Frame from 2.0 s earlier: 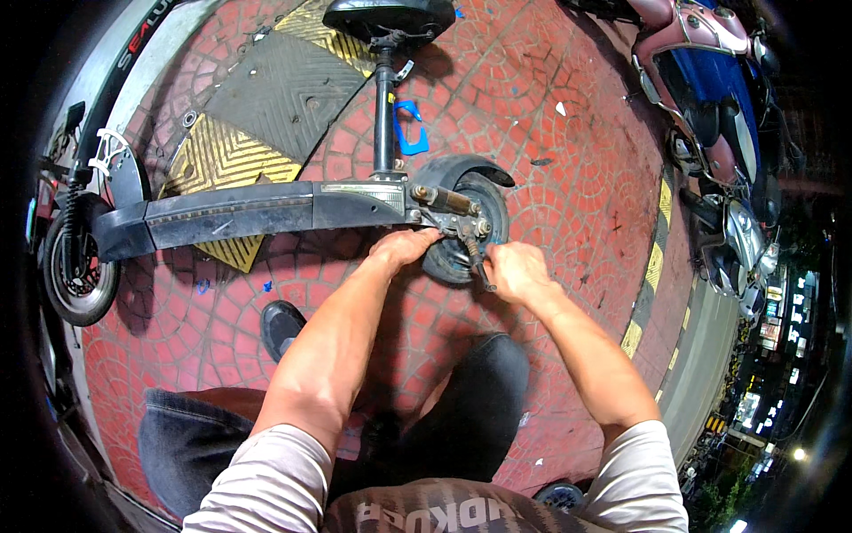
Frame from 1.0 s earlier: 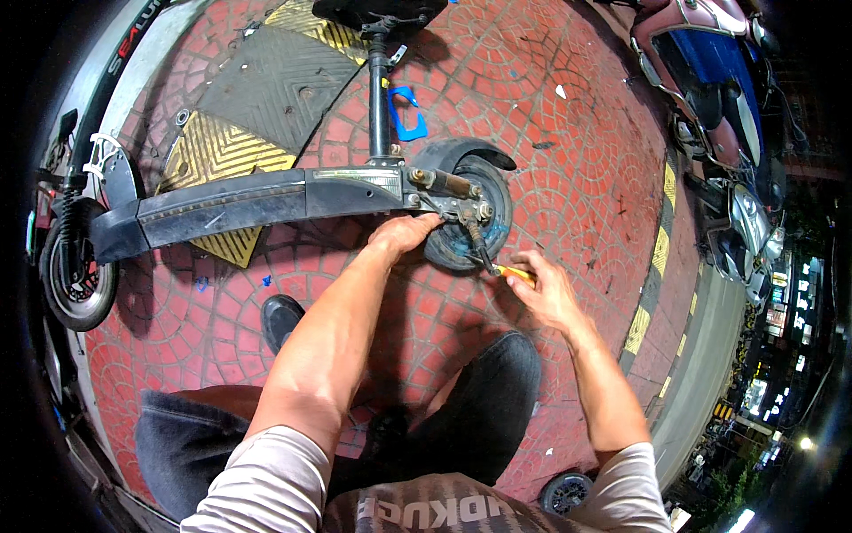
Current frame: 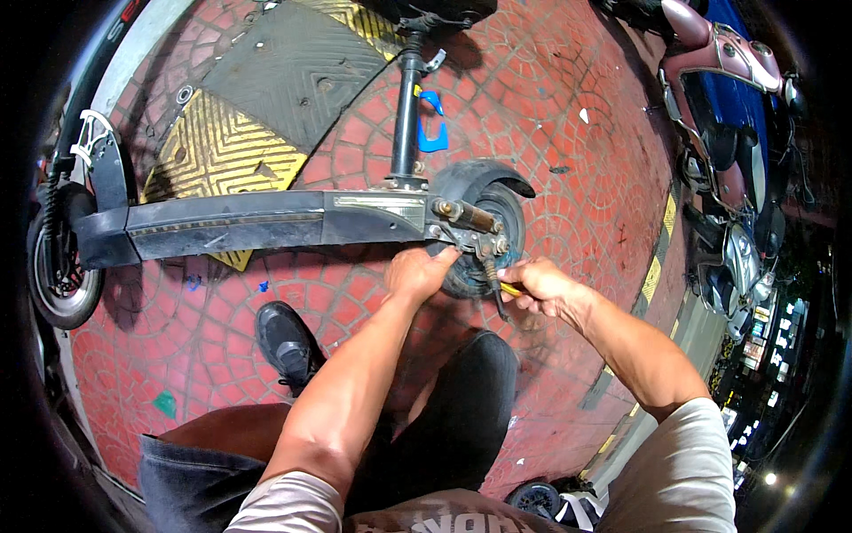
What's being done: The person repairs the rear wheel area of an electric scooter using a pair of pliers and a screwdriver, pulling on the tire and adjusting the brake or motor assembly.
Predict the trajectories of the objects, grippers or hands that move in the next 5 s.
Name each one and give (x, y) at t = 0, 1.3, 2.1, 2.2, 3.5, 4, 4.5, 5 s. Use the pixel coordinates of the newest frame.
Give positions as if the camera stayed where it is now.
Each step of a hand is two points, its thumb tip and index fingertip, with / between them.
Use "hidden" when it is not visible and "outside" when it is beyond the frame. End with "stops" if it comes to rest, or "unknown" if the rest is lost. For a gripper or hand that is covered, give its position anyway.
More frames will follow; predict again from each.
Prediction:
yellow-orange handled pliers: (506, 286) (511, 279) (519, 306) (514, 306) (511, 266) (510, 261) (516, 267) (515, 274)
left hand: (457, 249)/(424, 259) (465, 260)/(427, 268) (453, 240)/(409, 246) (452, 243)/(407, 247) (328, 147)/(298, 159) (432, 267)/(411, 280) (452, 249)/(419, 268) (450, 243)/(416, 261)
right hand: (499, 275)/(502, 288) (512, 290)/(512, 292) (524, 317)/(522, 319) (518, 316)/(517, 315) (521, 275)/(529, 273) (525, 268)/(529, 267) (519, 255)/(514, 261) (515, 263)/(511, 270)

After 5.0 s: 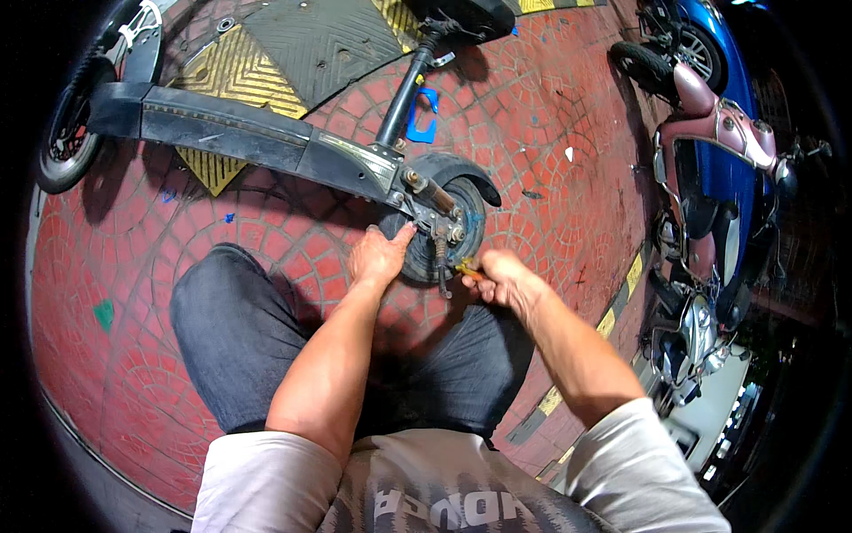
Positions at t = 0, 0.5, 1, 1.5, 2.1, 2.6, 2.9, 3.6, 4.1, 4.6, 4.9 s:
yellow-orange handled pliers: (466, 270) (460, 273) (455, 264) (439, 263) (479, 262) (471, 266) (464, 270) (505, 226) (501, 221) (504, 236) (475, 254)
left hand: (411, 226)/(375, 238) (408, 219)/(374, 230) (402, 217)/(367, 224) (399, 215)/(363, 219) (399, 212)/(365, 215) (394, 207)/(359, 211) (389, 206)/(358, 215) (361, 255)/(369, 257) (392, 252)/(397, 257) (374, 251)/(378, 256) (396, 266)/(399, 269)
right hand: (468, 260)/(463, 265) (464, 264)/(467, 274) (465, 270)/(466, 272) (460, 278)/(460, 277) (495, 273)/(498, 269) (486, 278)/(490, 270) (479, 279)/(481, 273) (498, 235)/(493, 236) (509, 220)/(493, 228) (494, 245)/(481, 237) (466, 269)/(459, 256)

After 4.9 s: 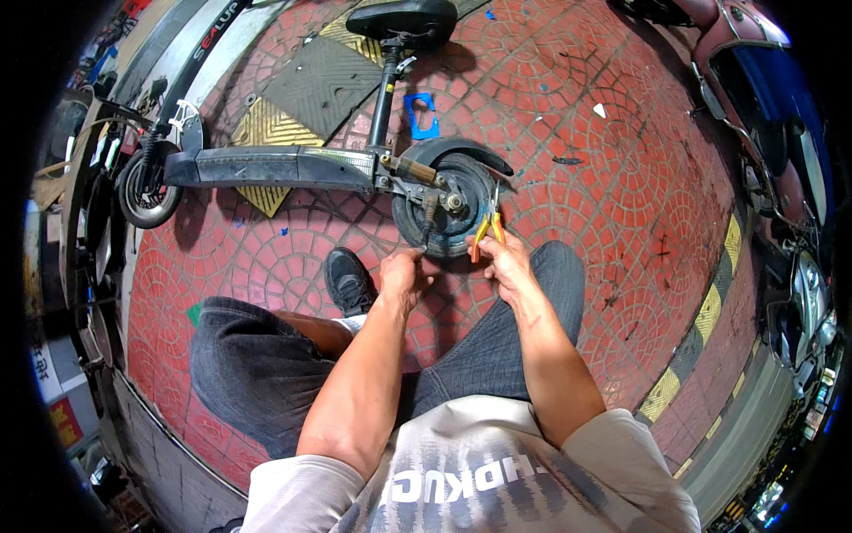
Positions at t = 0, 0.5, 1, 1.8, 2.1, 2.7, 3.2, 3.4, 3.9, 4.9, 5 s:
yellow-orange handled pliers: (491, 225) (589, 206) (521, 227) (464, 269) (463, 270) (463, 267) (466, 264) (467, 262) (472, 254) stops
left hand: (417, 250)/(421, 252) (424, 257)/(428, 260) (431, 256)/(442, 260) (424, 258)/(425, 256) (426, 256)/(428, 255) (428, 250)/(429, 248) (433, 244)/(429, 243) (432, 241)/(429, 244) (413, 234)/(402, 242) (433, 227)/(449, 232) (432, 227)/(447, 233)
right hand: (482, 241)/(477, 232) (558, 203)/(554, 202) (514, 240)/(511, 239) (477, 287)/(478, 286) (471, 290)/(472, 289) (464, 282)/(469, 283) (465, 275)/(469, 281) (463, 266)/(468, 277) (473, 243)/(476, 258) (473, 235)/(474, 248) (471, 237)/(471, 249)

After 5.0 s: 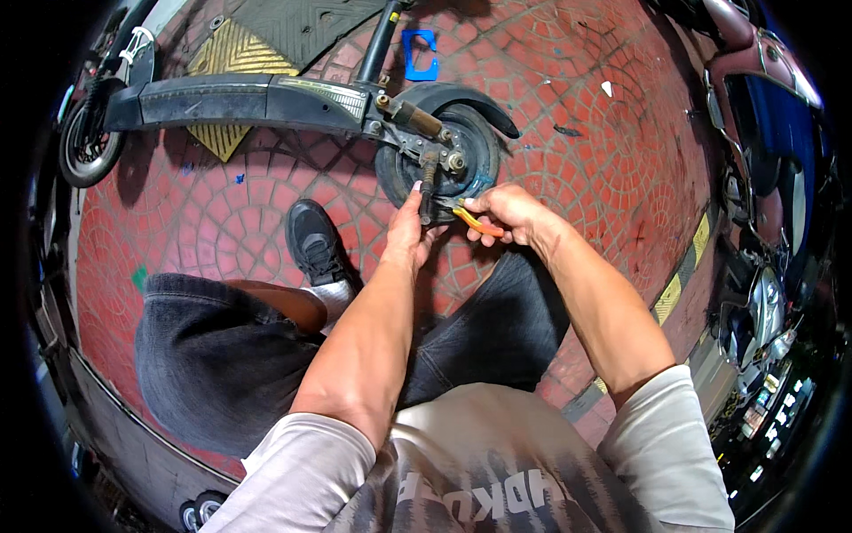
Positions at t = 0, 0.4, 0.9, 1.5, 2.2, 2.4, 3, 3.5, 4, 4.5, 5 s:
yellow-orange handled pliers: (467, 217) (460, 220) (449, 210) (455, 210) (453, 203) (448, 201) (448, 205) (448, 207) (453, 208) (448, 201) (447, 204)
right hand: (467, 201)/(464, 214) (456, 204)/(462, 214) (469, 229)/(472, 212) (462, 232)/(474, 220) (464, 233)/(474, 221) (455, 232)/(469, 218) (450, 229)/(454, 229) (448, 231)/(459, 221) (455, 233)/(465, 223) (457, 222)/(462, 215) (443, 226)/(454, 218)

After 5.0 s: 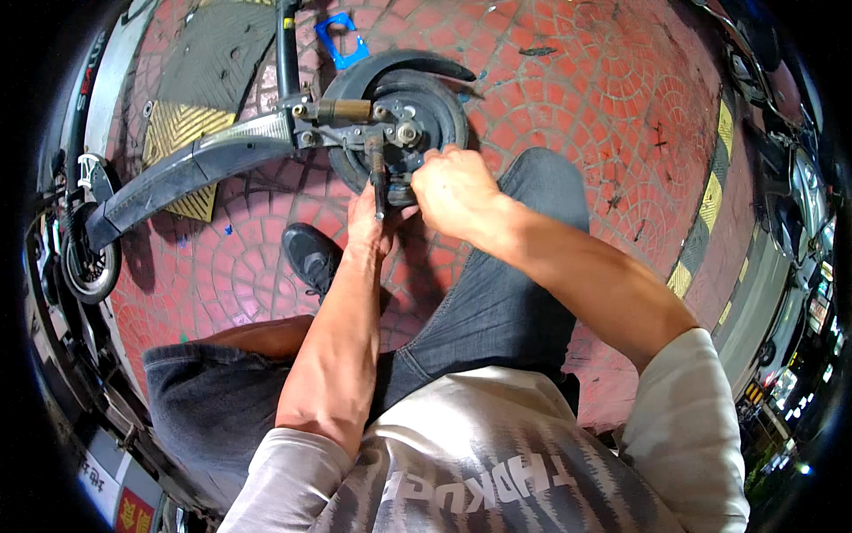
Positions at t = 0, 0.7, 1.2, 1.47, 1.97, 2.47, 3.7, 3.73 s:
yellow-orange handled pliers: (423, 181) (423, 186) (425, 178) (417, 177) hidden hidden (446, 181) (445, 182)
left hand: (379, 169)/(395, 174) (374, 165)/(381, 166) (372, 165)/(382, 165) (373, 166)/(386, 171) (374, 168)/(385, 180) (370, 163)/(399, 165) (394, 157)/(394, 170) (394, 157)/(394, 171)
right hand: (427, 206)/(437, 192) (430, 208)/(441, 200) (442, 200)/(451, 187) (435, 207)/(445, 187) (419, 199)/(428, 187) (430, 187)/(437, 182) (442, 184)/(455, 207) (443, 183)/(454, 207)

